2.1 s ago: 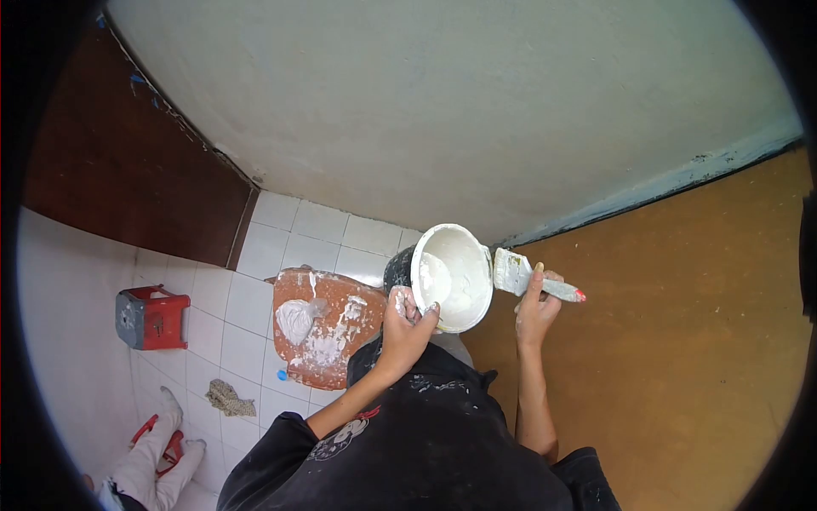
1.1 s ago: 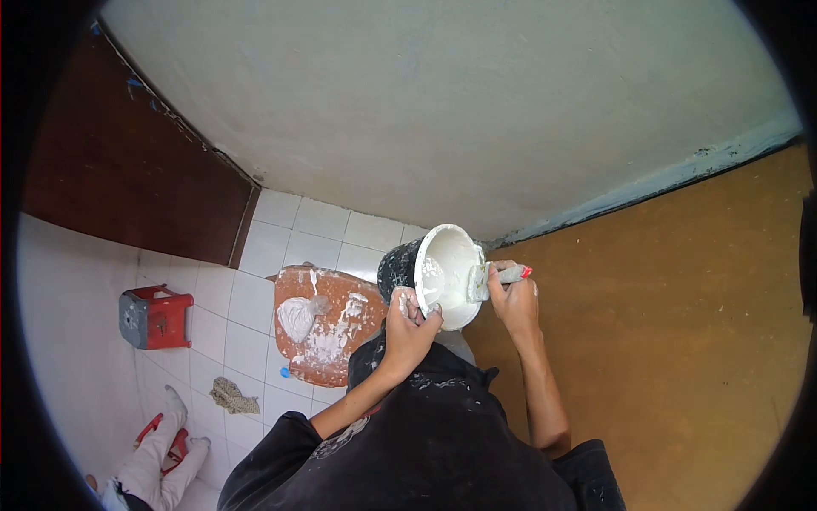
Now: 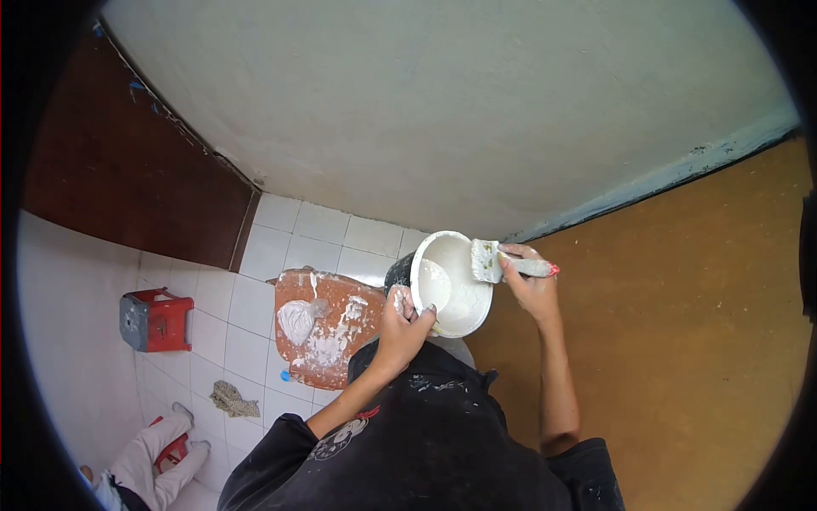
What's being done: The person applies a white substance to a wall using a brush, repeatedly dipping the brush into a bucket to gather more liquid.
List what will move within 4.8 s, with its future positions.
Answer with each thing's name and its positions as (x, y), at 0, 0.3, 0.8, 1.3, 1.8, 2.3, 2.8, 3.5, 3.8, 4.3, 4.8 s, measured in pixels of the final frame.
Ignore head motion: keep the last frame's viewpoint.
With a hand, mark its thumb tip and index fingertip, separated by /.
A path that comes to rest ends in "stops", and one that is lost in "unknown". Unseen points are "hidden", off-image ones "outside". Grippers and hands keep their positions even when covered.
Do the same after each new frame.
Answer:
black bucket with white interior: (444, 284) (446, 286) (448, 282) (452, 278) (445, 276) (448, 280) (450, 282) (455, 281) (457, 278) (462, 268) (476, 257)
paintbrush with red-tipped handle: (509, 264) (494, 267) (498, 259) (528, 237) (508, 256) (509, 255) (508, 252) (522, 242) (555, 239) (647, 193) (743, 142)
left hand: (433, 308)/(416, 303) (439, 311)/(424, 301) (443, 312)/(427, 301) (443, 315)/(426, 305) (438, 312)/(421, 303) (438, 311)/(419, 306) (441, 314)/(422, 306) (445, 311)/(428, 299) (442, 307)/(426, 296) (438, 295)/(425, 284) (455, 284)/(438, 276)
right hand: (503, 260)/(502, 250) (489, 266)/(492, 252) (491, 253)/(498, 243) (529, 228)/(530, 226) (508, 252)/(508, 244) (509, 239)/(514, 255) (506, 240)/(506, 251) (528, 228)/(522, 243) (568, 231)/(559, 236) (653, 185)/(647, 180) (738, 136)/(751, 123)

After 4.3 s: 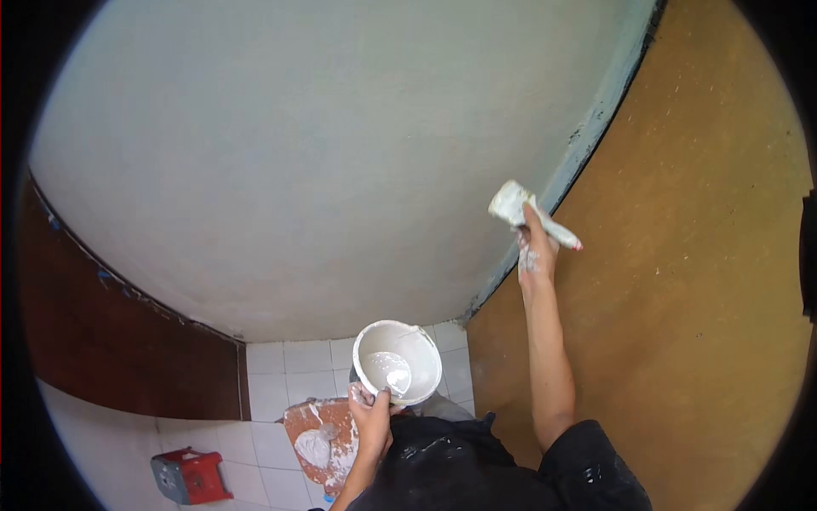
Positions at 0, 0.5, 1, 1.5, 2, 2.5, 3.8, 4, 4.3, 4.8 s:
black bucket with white interior: (397, 363) (401, 350) (398, 354) (397, 354) (392, 364) (388, 379) (380, 387) stops
paintbrush with red-tipped handle: (531, 215) (580, 103) (549, 121) (506, 201) (494, 217) (519, 146) (468, 217) (443, 267) (481, 197) (440, 252)
left hand: (385, 391)/(372, 386) (391, 378)/(376, 377) (390, 383)/(375, 379) (385, 378)/(370, 376) (378, 392)/(363, 384) (372, 405)/(357, 397) (364, 413)/(353, 405) stops
right hand: (528, 206)/(529, 201) (573, 102)/(575, 78) (552, 128)/(540, 100) (515, 218)/(499, 187) (501, 224)/(489, 201) (525, 152)/(514, 125) (473, 221)/(463, 204) (453, 269)/(439, 254) (483, 200)/(479, 176) (445, 255)/(434, 240)

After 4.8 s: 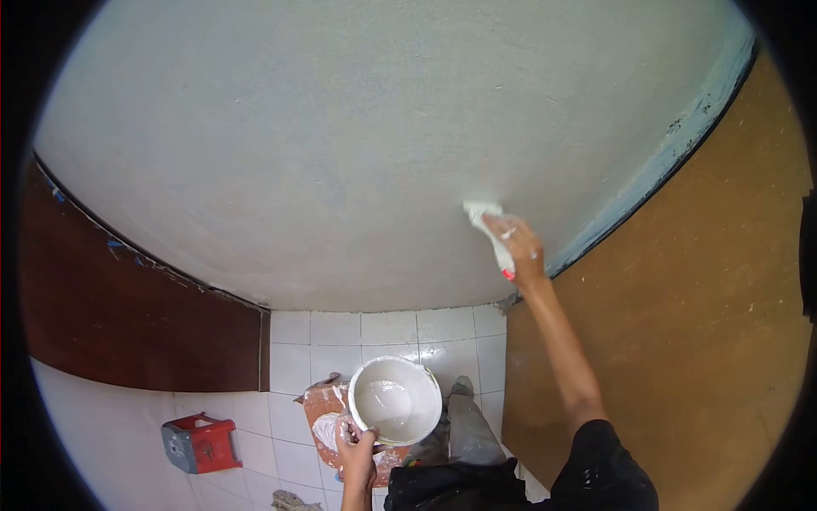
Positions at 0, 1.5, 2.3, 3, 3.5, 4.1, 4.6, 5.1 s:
black bucket with white interior: (394, 401) (381, 433) (370, 429) (370, 430) (366, 430) (371, 434) (390, 460) (445, 443)
paintbrush with red-tipped handle: (493, 234) (451, 221) (424, 258) (412, 186) (383, 52) (389, 16) (478, 248) (586, 393)
left hand: (374, 430)/(357, 414) (357, 458)/(344, 443) (346, 452)/(332, 440) (343, 457)/(337, 444) (336, 456)/(327, 441) (342, 463)/(331, 443) (367, 492)/(348, 476) (409, 484)/(389, 466)
right hand: (500, 238)/(485, 217) (454, 225)/(442, 199) (428, 264)/(415, 246) (424, 192)/(398, 162) (409, 76)/(350, 13) (421, 43)/outside (466, 242)/(464, 214) (595, 394)/(586, 360)

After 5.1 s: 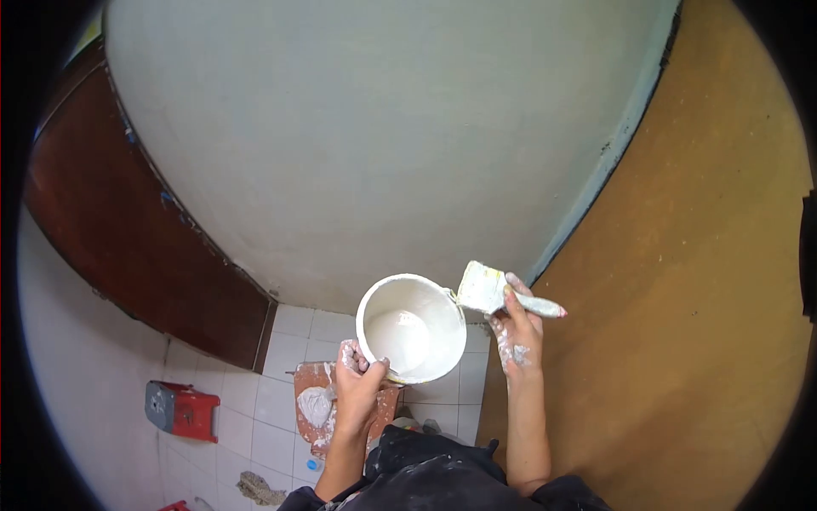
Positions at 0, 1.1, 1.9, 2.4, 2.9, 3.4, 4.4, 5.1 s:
black bucket with white interior: (411, 328) (471, 292) (467, 297) (472, 273) (470, 260) (440, 273) (456, 295) (457, 294)
paintbrush with red-tipped handle: (507, 295) (480, 290) (520, 298) (520, 281) (551, 266) (570, 181) (559, 229) (569, 209)
left hand: (380, 360)/(369, 344) (453, 339)/(434, 320) (441, 330)/(424, 315) (453, 299)/(433, 293) (454, 279)/(438, 274) (421, 294)/(407, 287) (436, 312)/(426, 303) (438, 311)/(426, 303)
right hand: (509, 289)/(507, 276) (469, 287)/(481, 286) (510, 297)/(521, 291) (512, 277)/(517, 272) (546, 261)/(553, 257) (575, 177)/(577, 180) (563, 224)/(566, 221) (573, 202)/(573, 201)

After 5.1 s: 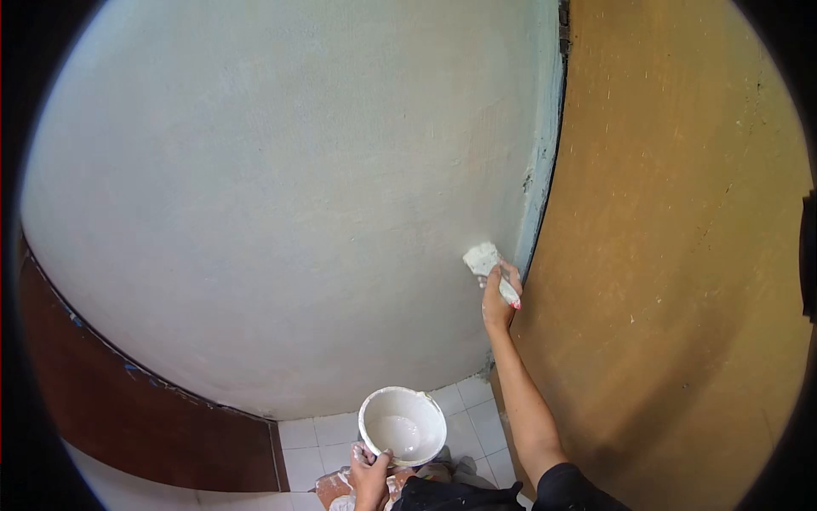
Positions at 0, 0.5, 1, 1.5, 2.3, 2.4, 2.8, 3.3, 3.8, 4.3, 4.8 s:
paintbrush with red-tipped handle: (493, 272) (527, 128) (522, 94) (486, 278) (485, 282) (492, 240) (476, 302) (479, 209) (474, 216) (472, 304) (490, 285)
right hand: (495, 263)/(495, 258) (533, 116)/(527, 112) (516, 75)/(507, 78) (484, 271)/(482, 267) (486, 275)/(483, 272) (492, 231)/(488, 224) (477, 298)/(475, 293) (481, 199)/(477, 188) (472, 202)/(466, 198) (472, 299)/(472, 295) (492, 282)/(491, 274)

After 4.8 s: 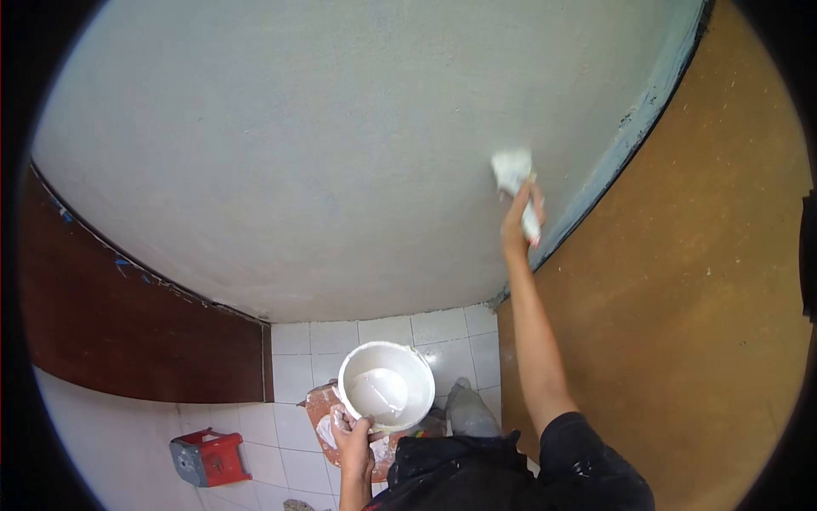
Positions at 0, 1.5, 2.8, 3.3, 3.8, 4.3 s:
black bucket with white interior: (386, 387) (380, 397) (379, 398) (380, 397) (374, 402) (369, 402)
paintbrush with red-tipped handle: (520, 190) (470, 225) (460, 147) (446, 189) (442, 187) outside
left hand: (370, 417)/(354, 402) (365, 428)/(353, 420) (370, 431)/(353, 420) (372, 428)/(355, 416) (368, 432)/(351, 419) (365, 434)/(346, 421)
right hand: (524, 186)/(521, 176) (469, 224)/(472, 214) (455, 141)/(450, 132) (442, 182)/(437, 182) (435, 185)/(434, 175) outside

